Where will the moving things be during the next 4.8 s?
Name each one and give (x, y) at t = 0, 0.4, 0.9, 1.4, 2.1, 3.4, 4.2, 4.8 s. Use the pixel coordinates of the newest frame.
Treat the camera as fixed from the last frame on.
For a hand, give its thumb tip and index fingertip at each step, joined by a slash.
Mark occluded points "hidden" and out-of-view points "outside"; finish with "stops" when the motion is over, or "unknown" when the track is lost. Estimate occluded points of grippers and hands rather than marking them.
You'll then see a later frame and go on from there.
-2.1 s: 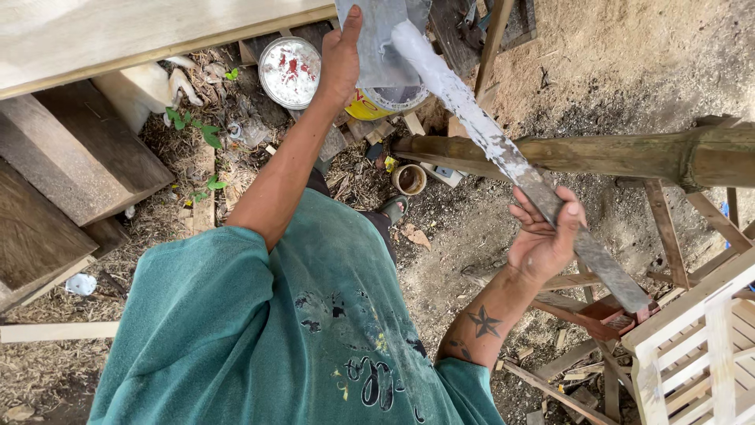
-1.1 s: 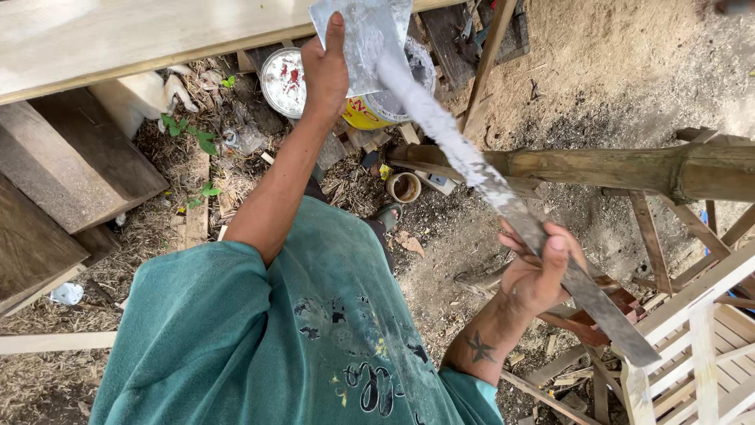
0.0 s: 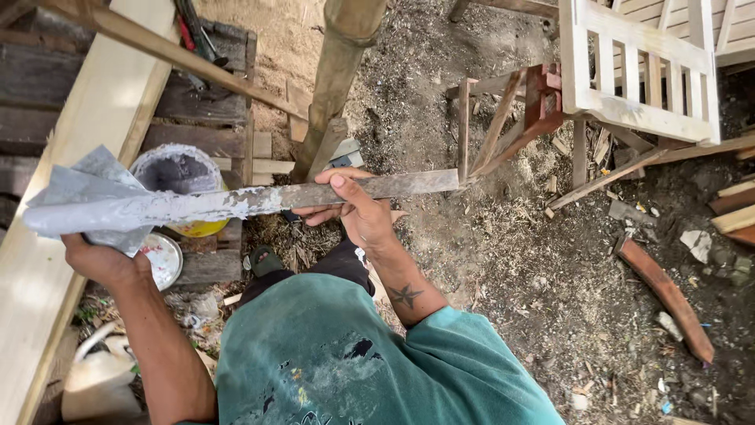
long flat putty-coated stirring stick: (244, 202) (244, 194) (333, 166) (237, 156) stops
large metal putty mixing plate: (92, 205) (127, 200) (144, 211) (144, 309) (217, 327) (225, 339) (211, 340) (176, 340)
small metal scraper blade: (101, 165) (123, 163) (115, 205) (97, 294) (178, 274) (189, 252) (181, 264) (196, 255)
left hand: (61, 219)/(75, 193) (88, 209)/(99, 184) (108, 229)/(122, 212) (104, 329)/(117, 306) (192, 343)/(204, 329) (206, 356)/(213, 342) (192, 359)/(200, 342) (157, 364)/(164, 347)
right hand: (342, 178)/(321, 179) (359, 175)/(337, 174) (391, 155)/(368, 156) (241, 202)/(254, 201) (180, 271)/(184, 264) (179, 240)/(179, 231) (169, 253)/(170, 243) (183, 245)/(185, 240)

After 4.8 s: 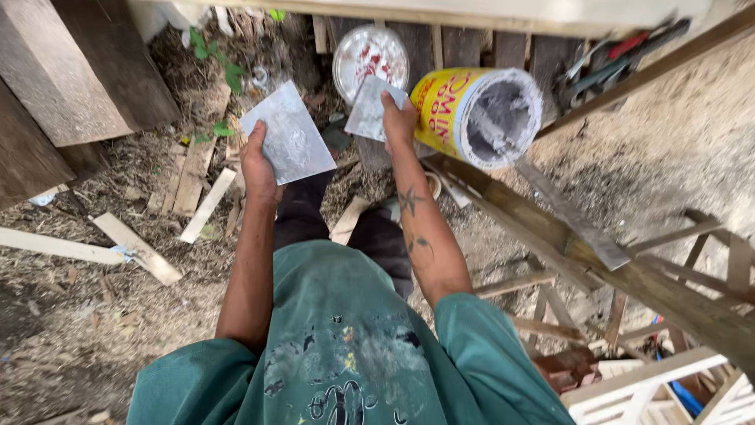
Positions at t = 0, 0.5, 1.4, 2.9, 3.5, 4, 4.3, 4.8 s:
large metal putty mixing plate: (289, 133) (279, 161) (279, 143) (279, 147) (346, 134) (426, 223) (466, 310) (510, 419)
small metal scraper blade: (374, 109) (381, 94) (375, 136) (374, 110) (404, 175) (456, 290) (495, 360) outside
left hand: (259, 125)/(275, 119) (253, 151)/(267, 145) (253, 133)/(269, 136) (251, 139)/(267, 141) (328, 120)/(335, 116) (428, 215)/(421, 207) (470, 308)/(461, 292) (520, 423)/(510, 401)
right hand: (385, 93)/(388, 91) (382, 96)/(386, 83) (379, 125)/(381, 116) (382, 95)/(385, 88) (401, 188)/(392, 172) (467, 292)/(469, 280) (492, 374)/(497, 363) outside

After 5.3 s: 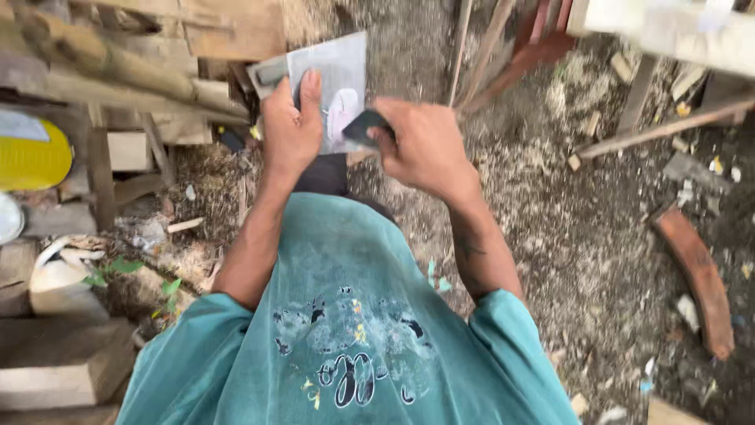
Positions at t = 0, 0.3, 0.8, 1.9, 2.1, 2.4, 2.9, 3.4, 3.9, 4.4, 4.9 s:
large metal putty mixing plate: (330, 94) outside outside outside outside outside outside hidden outside outside outside
small metal scraper blade: (367, 128) outside outside outside outside hidden hidden hidden hidden hidden hidden
left hand: (318, 76)/(320, 80) outside outside outside outside outside unknown
right hand: (382, 113)/(384, 101) outside outside outside outside unknown

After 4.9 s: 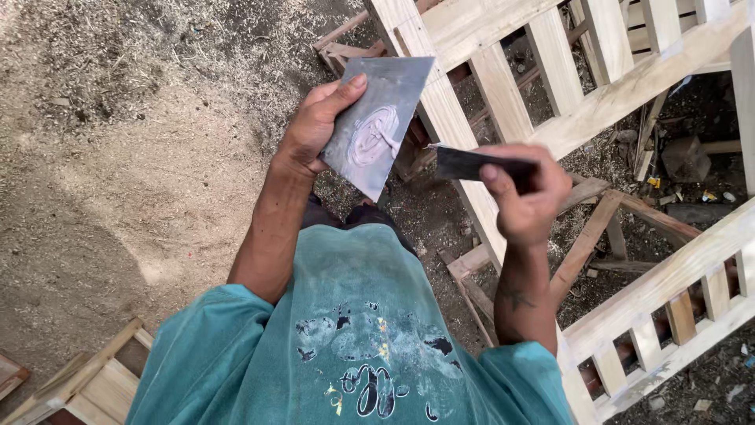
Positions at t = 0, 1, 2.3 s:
large metal putty mixing plate: (376, 124) (372, 120) (331, 56)
small metal scraper blade: (484, 166) (419, 146) (429, 114)
left hand: (359, 78)/(384, 86) (352, 96)/(369, 108) (292, 39)/(318, 55)
right hand: (483, 166)/(485, 151) (411, 173)/(387, 145) (431, 127)/(415, 109)

